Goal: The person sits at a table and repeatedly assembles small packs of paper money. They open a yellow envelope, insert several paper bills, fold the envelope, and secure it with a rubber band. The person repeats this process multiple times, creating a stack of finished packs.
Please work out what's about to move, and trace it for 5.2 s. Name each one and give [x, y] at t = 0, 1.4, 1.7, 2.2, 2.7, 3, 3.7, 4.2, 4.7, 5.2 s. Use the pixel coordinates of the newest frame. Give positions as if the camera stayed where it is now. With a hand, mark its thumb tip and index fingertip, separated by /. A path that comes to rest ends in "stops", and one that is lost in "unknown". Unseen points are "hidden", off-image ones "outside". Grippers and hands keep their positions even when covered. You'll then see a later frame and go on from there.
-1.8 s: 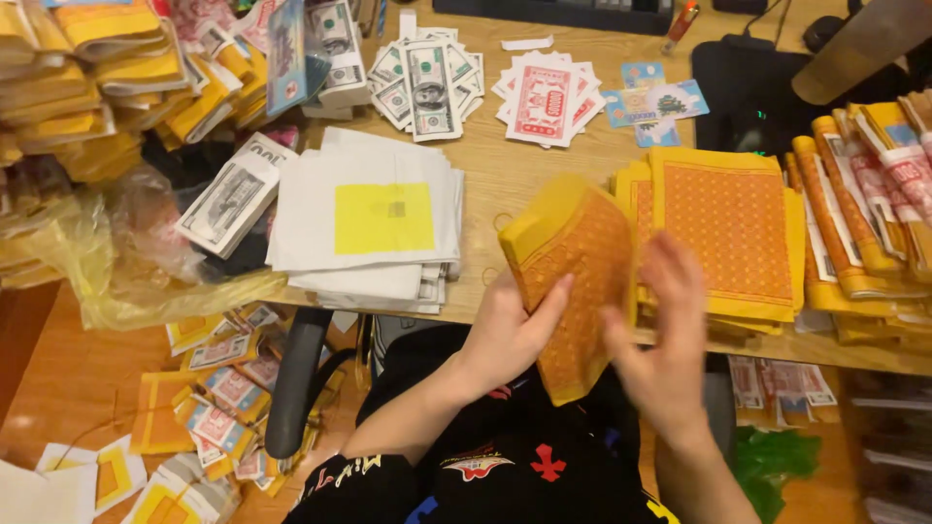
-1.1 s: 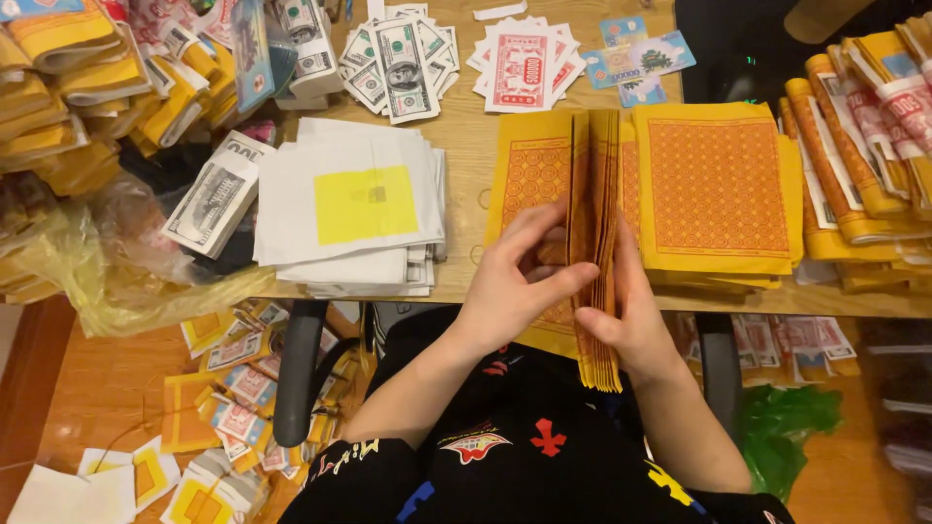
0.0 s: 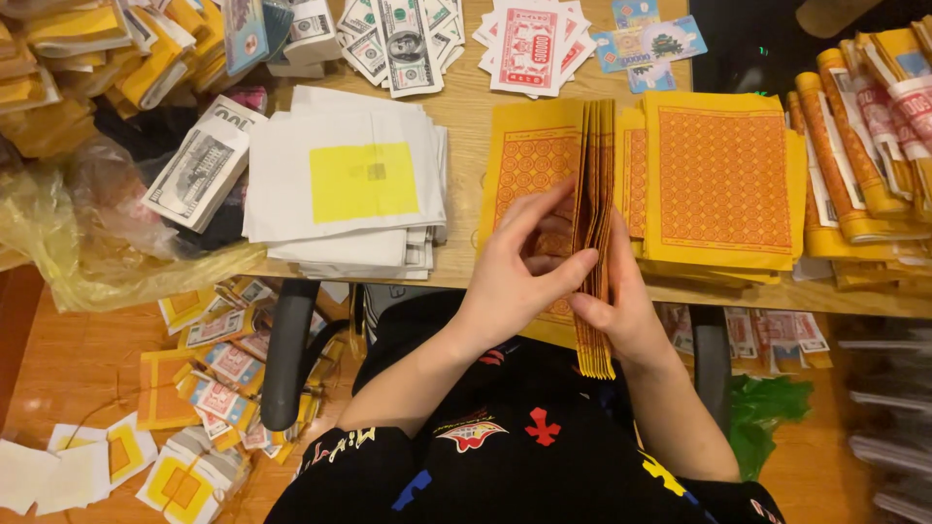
yellow patterned paper sheets: [527, 175] [474, 224] [552, 196] [733, 177] [729, 181] [729, 181] [729, 183] [767, 138] [649, 102] [710, 165]
yellow patterned paper sheets: [594, 233] [798, 175] stops
white paper sheets with yellow square: [347, 180] [347, 180] [347, 180] [347, 180] [348, 182] [347, 181] [401, 172] [632, 225] [616, 198] [606, 201]
left hand: [592, 259]/[570, 183] [479, 212]/[472, 190] [584, 243]/[550, 199] [654, 283]/[685, 227] [394, 249]/[401, 202] [354, 229]/[377, 193] [360, 165]/[365, 180] [577, 160]/[586, 138] [584, 156]/[575, 165] [566, 159]/[559, 160]
right hand: [564, 295]/[603, 192] [769, 256]/[743, 267] [622, 288]/[646, 243] [770, 225]/[774, 208] [829, 233]/[828, 241] [825, 234]/[816, 226] [783, 182]/[814, 174] [799, 195]/[822, 167] [686, 213]/[705, 169] [675, 236]/[689, 201]

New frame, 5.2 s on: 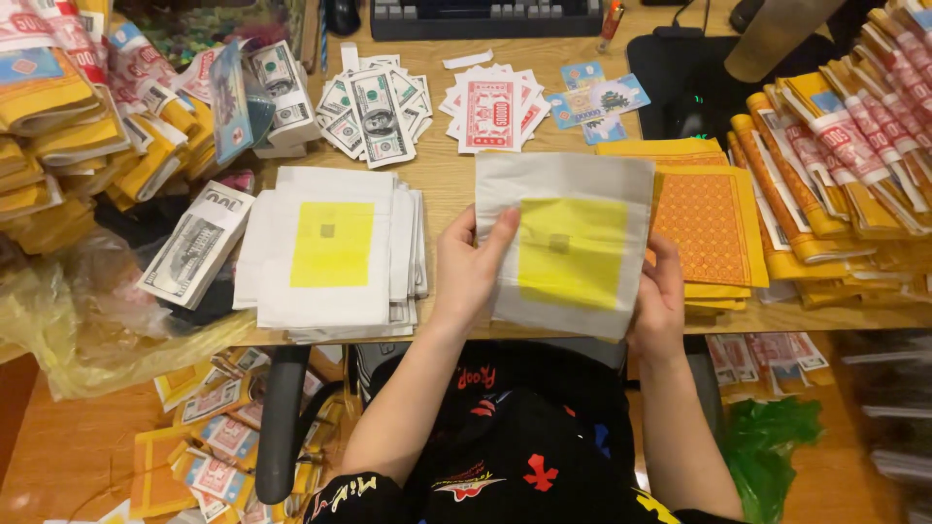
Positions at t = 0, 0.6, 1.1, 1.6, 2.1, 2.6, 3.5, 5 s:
yellow patterned paper sheets: [652, 204] [552, 186] [597, 216] [598, 230] [578, 243] [546, 161] [582, 312] [598, 249]
white paper sheets with yellow square: [565, 245] [576, 271] [576, 278] [575, 287] [547, 302] [554, 242] [613, 327] hidden
left hand: [518, 211]/[514, 212] [529, 250]/[520, 238] [527, 253]/[517, 242] [527, 261]/[476, 191] [552, 276]/[539, 246] [480, 259]/[486, 235] [551, 296]/[575, 291] [557, 337]/[571, 315]
right hand: [635, 270]/[643, 237] [606, 254]/[636, 219] [619, 260]/[639, 223] [620, 262]/[634, 239] [581, 296]/[587, 305] [634, 218]/[620, 200] [602, 205]/[560, 179] [643, 241]/[552, 195]

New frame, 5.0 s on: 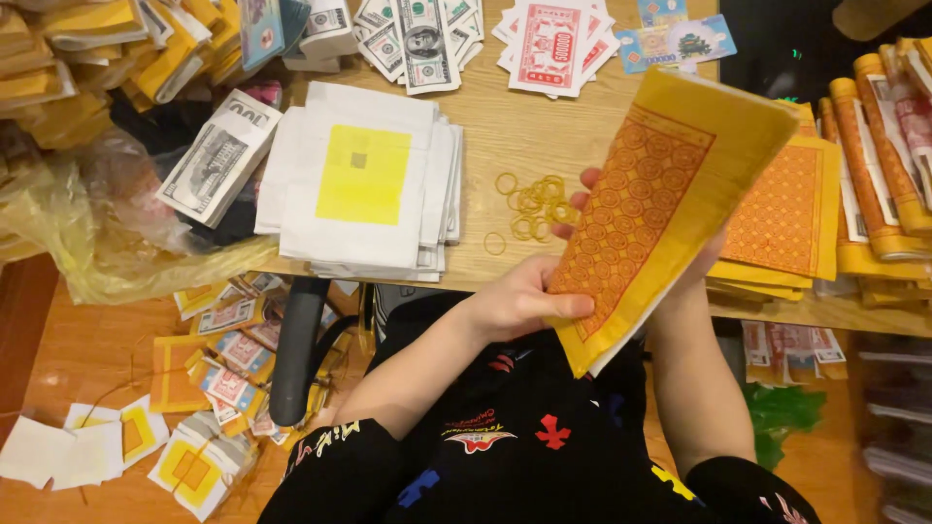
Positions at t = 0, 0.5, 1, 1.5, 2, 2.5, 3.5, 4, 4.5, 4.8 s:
yellow patterned paper sheets: [663, 218] [781, 261] [770, 212] [753, 181] [660, 116] [625, 98] [590, 130] [510, 136] [506, 152] [504, 150]
white paper sheets with yellow square: hidden [782, 272] [755, 198] [730, 168] [613, 95] hidden hidden hidden hidden hidden
imitation hundred-dollar bills: [424, 41] [424, 41] [424, 45] outside [585, 48] [567, 93] [584, 160] [521, 149] stops
blue paper banknote: [676, 44] [676, 44] [676, 44] [676, 44] [676, 44] [676, 44] [676, 44] [676, 44] [672, 38] outside
left hand: [598, 307]/[615, 285] [564, 153]/[568, 142] [452, 14]/outside outside [588, 99]/[607, 60] [599, 139]/[589, 79] [589, 181]/[562, 134] [515, 171]/[507, 144] [510, 173]/[505, 154] [507, 170]/[501, 154]
right hand: [726, 217]/[623, 151] [833, 242]/[798, 228] [749, 239]/[754, 202] [744, 193]/[737, 155] [662, 120]/[698, 76] [632, 135]/[702, 74] [601, 134]/[601, 123] [673, 20]/[665, 30] [666, 68]/[662, 26] [679, 30]/[708, 18]

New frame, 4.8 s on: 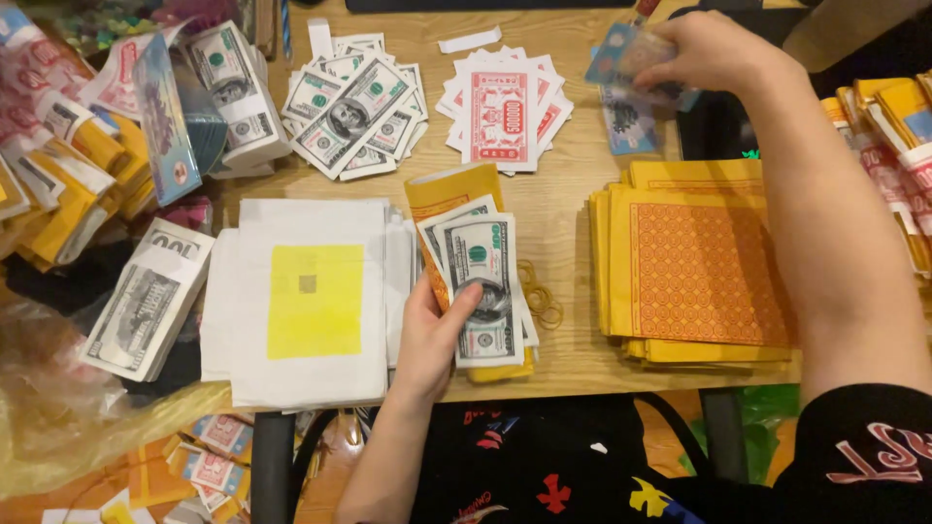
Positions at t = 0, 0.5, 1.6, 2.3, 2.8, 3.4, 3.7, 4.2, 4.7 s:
yellow patterned paper sheets: [469, 262] [504, 276] [420, 295] [416, 278] [488, 311] [461, 322] [479, 317] [382, 319] [449, 342]
imitation hundred-dollar bills: [481, 288] [495, 301] [437, 333] [430, 303] [488, 335] [476, 346] [490, 343] [398, 340] [456, 363]
blue paper banknote: [641, 65] [550, 315] hidden hidden hidden hidden hidden hidden hidden
red and white paper note: [499, 118] hidden [497, 119] [494, 112] [551, 350] [490, 359] [504, 358] [419, 342] [470, 373]
left hand: [476, 288]/[467, 262] [501, 286]/[505, 245] [429, 324]/[421, 281] [420, 301]/[406, 259] [468, 316]/[470, 269] [467, 336]/[442, 288] [488, 337]/[464, 275] [377, 329]/[366, 289] [450, 345]/[450, 314]
right hand: [636, 84]/[665, 68] [544, 245]/[542, 223] [523, 80]/[543, 106] [497, 82]/[500, 77] [527, 315]/[508, 267] [508, 327]/[515, 294] [505, 337]/[525, 299] [512, 294]/[511, 267] [518, 291]/[522, 283]

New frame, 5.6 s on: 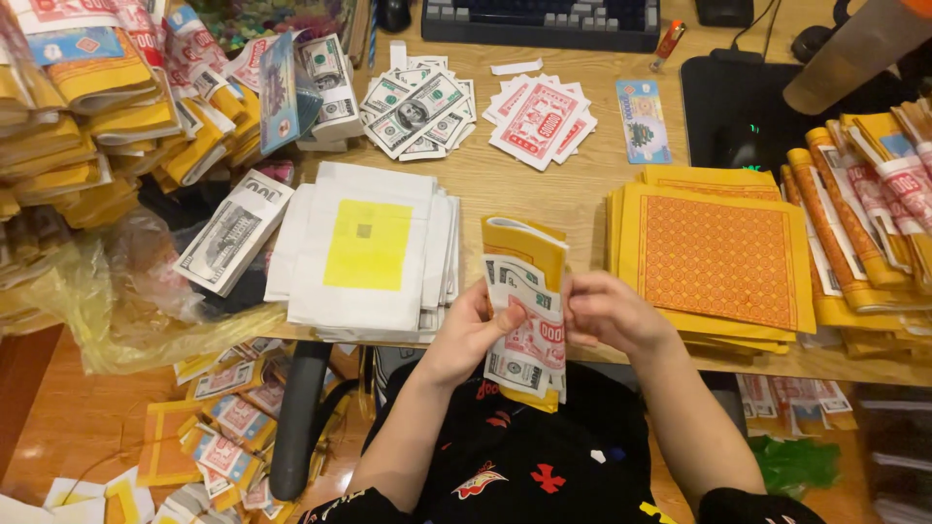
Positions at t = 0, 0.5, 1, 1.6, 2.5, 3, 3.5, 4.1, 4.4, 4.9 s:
yellow patterned paper sheets: [524, 309] [540, 288] [541, 242] [574, 263] [520, 256] [557, 244] [537, 262] [97, 469] [185, 490] [222, 446]
imitation hundred-dollar bills: [520, 325] [539, 307] [528, 254] [524, 265] [517, 281] [550, 266] [520, 288] [73, 497] [180, 498] hidden
red and white paper note: [533, 335] [546, 309] hidden hidden [529, 283] [556, 268] [544, 285] [108, 482] [186, 491] [222, 443]
left hand: [525, 306]/[521, 288] [539, 295]/[525, 275] [582, 295]/[564, 297] [384, 257]/[427, 258] [471, 241]/[489, 252] [518, 259]/[506, 228] [487, 253]/[490, 238] [14, 473]/[58, 444] [157, 489]/[162, 488] [239, 347]/[265, 329]
right hand: [571, 302]/[556, 309] [545, 304]/[552, 267] [575, 282]/[578, 282] [560, 281]/[569, 262] [535, 296]/[528, 270] [567, 242]/[563, 238] [547, 275]/[554, 303] [492, 382]/[467, 363] [536, 407]/[500, 375] [645, 357]/[627, 344]

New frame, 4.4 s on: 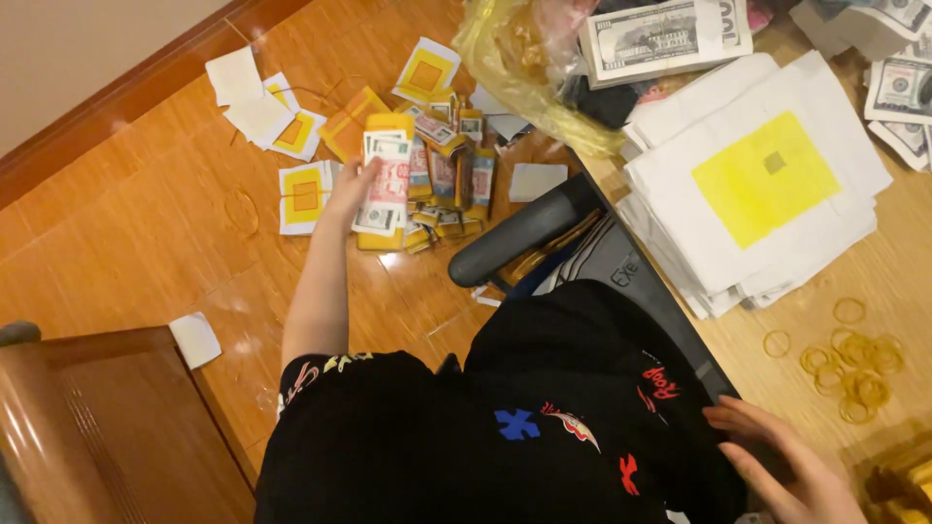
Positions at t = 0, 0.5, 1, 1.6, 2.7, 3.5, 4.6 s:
yellow patterned paper sheets: [384, 180] [427, 180] stops
red and white paper note: [386, 182] [431, 179] stops
white paper sheets with yellow square: [757, 179] [757, 179] [813, 220] [794, 200] outside outside outside
left hand: [380, 163]/[378, 164] [607, 153]/[637, 160] [820, 209]/[850, 118] [824, 150]/[848, 140] outside outside [892, 451]/outside
right hand: [728, 457]/[726, 399] outside outside outside outside outside outside

